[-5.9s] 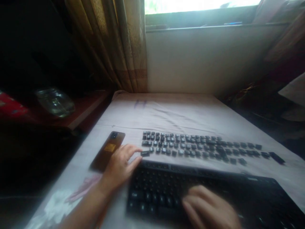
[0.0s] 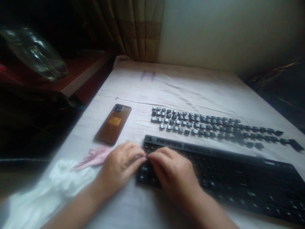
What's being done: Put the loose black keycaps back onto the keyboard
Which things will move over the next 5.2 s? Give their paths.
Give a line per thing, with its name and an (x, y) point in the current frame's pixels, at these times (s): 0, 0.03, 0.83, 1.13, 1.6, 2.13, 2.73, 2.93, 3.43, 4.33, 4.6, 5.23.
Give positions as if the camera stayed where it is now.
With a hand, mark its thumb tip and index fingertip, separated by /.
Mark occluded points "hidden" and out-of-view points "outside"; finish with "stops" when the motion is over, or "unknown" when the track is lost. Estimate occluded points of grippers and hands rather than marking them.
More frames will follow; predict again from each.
wide black keycap: (147, 156) (147, 156) (146, 160) (147, 159) (147, 160) (147, 159) (146, 160) (147, 160) (156, 153) (147, 160) stops
left hand: (143, 157)/(145, 159) (143, 157)/(145, 159) (140, 161)/(146, 158) (141, 159)/(146, 157) (142, 160)/(146, 157) (141, 161)/(146, 159) (141, 160)/(145, 159) (141, 159)/(145, 159) (140, 167)/(146, 167) stops
right hand: (155, 159)/(149, 159) (155, 160)/(149, 159) (154, 163)/(149, 160) (155, 162)/(149, 160) (156, 162)/(149, 159) (155, 163)/(148, 161) (155, 163)/(148, 160) (155, 162)/(148, 160) (163, 157)/(158, 155) (155, 163)/(150, 160) (155, 164)/(150, 161) (159, 164)/(151, 160)

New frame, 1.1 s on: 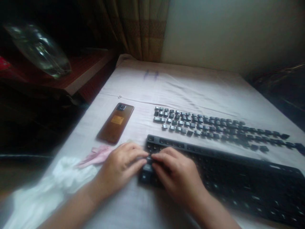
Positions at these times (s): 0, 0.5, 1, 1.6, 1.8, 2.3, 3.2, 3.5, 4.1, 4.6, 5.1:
wide black keycap: (149, 159) (149, 160) (149, 159) (148, 160) (149, 160) (159, 154) (149, 160) stops
left hand: (143, 159)/(148, 157) (144, 160)/(148, 157) (143, 161)/(148, 159) (143, 160)/(147, 159) (143, 159)/(147, 159) (142, 167)/(148, 167) (140, 168)/(146, 169) (140, 169)/(146, 169) (141, 169)/(146, 168) (141, 168)/(149, 165) (142, 168)/(149, 165)
right hand: (157, 163)/(151, 160) (158, 163)/(151, 160) (157, 164)/(150, 161) (157, 163)/(150, 160) (157, 163)/(150, 160) (165, 158)/(160, 156) (157, 164)/(152, 161) (157, 164)/(152, 161) (162, 164)/(153, 161) (159, 171)/(155, 162) (159, 169)/(154, 161)

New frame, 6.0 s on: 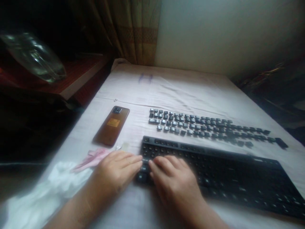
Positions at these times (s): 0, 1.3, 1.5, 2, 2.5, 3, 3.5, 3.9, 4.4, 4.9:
small square black keycap: (160, 128) (160, 128) (160, 128) (160, 128) (159, 127) (162, 128) (163, 159) (160, 163) stops
left hand: (137, 167)/(144, 164) (137, 166)/(144, 164) (134, 163)/(141, 160) (130, 157)/(139, 152) (131, 157)/(140, 153) (131, 158)/(140, 153) (133, 161)/(140, 156) (138, 164)/(145, 160) (146, 175)/(159, 168) (146, 174)/(158, 167)
right hand: (154, 169)/(150, 165) (158, 168)/(152, 162) (162, 164)/(157, 159) (169, 134)/(165, 136) (162, 129)/(162, 130) (162, 129)/(162, 128) (167, 160)/(164, 157) (163, 166)/(161, 164) stops

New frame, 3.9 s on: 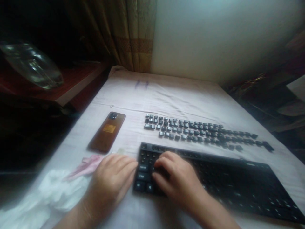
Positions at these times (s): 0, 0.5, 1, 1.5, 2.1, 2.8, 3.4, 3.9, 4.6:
left hand: (133, 171)/(140, 167) (141, 181)/(153, 174) (141, 181)/(153, 173) (142, 182)/(152, 174) (141, 181)/(150, 174) (143, 181)/(152, 172) stops
right hand: (157, 172)/(156, 170) (157, 172)/(154, 171) (158, 170)/(154, 170) (158, 169)/(155, 173) (156, 166)/(155, 171) (155, 165)/(154, 168) (157, 165)/(154, 168) (159, 166)/(158, 170) (161, 166)/(157, 168)

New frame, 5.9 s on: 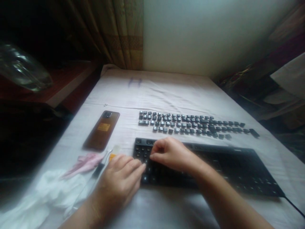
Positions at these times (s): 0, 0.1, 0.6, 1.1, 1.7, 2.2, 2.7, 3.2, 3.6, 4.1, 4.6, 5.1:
small square black keycap: (155, 129) (155, 129) (155, 129) (155, 129) (154, 128) (155, 128) (152, 154) (153, 160) stops
left hand: (139, 172)/(147, 167) (138, 173)/(147, 167) (138, 173)/(147, 167) (140, 162)/(146, 161) (152, 130)/(153, 127) (153, 130)/(153, 128) (146, 156)/(148, 151) (145, 167)/(150, 159) (148, 176)/(153, 167) stops
right hand: (154, 157)/(152, 159) (153, 157)/(152, 159) (156, 155)/(155, 158) (181, 122)/(178, 129) (194, 121)/(188, 126) (182, 126)/(177, 129) (155, 156)/(149, 156) (159, 162)/(156, 160) (158, 164)/(156, 163) (157, 163)/(153, 162) (158, 163)/(154, 162) (158, 160)/(152, 161)

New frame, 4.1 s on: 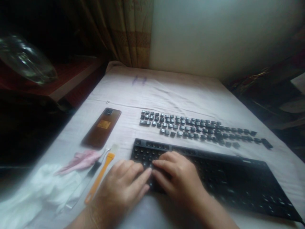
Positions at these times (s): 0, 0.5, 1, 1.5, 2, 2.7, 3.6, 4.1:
small square black keycap: (152, 167) (153, 167) (151, 167) (152, 165) (164, 154) (155, 168) (153, 165) (154, 168)
left hand: (145, 183)/(150, 173) (146, 183)/(150, 174) (146, 183)/(151, 173) (145, 185)/(151, 173) (146, 190)/(153, 183) (146, 188)/(152, 175) stops
right hand: (156, 169)/(152, 167) (157, 168)/(152, 167) (157, 166)/(150, 166) (157, 164)/(151, 166) (165, 155)/(164, 161) (157, 164)/(155, 167) (157, 164)/(152, 166) (165, 170)/(155, 168)

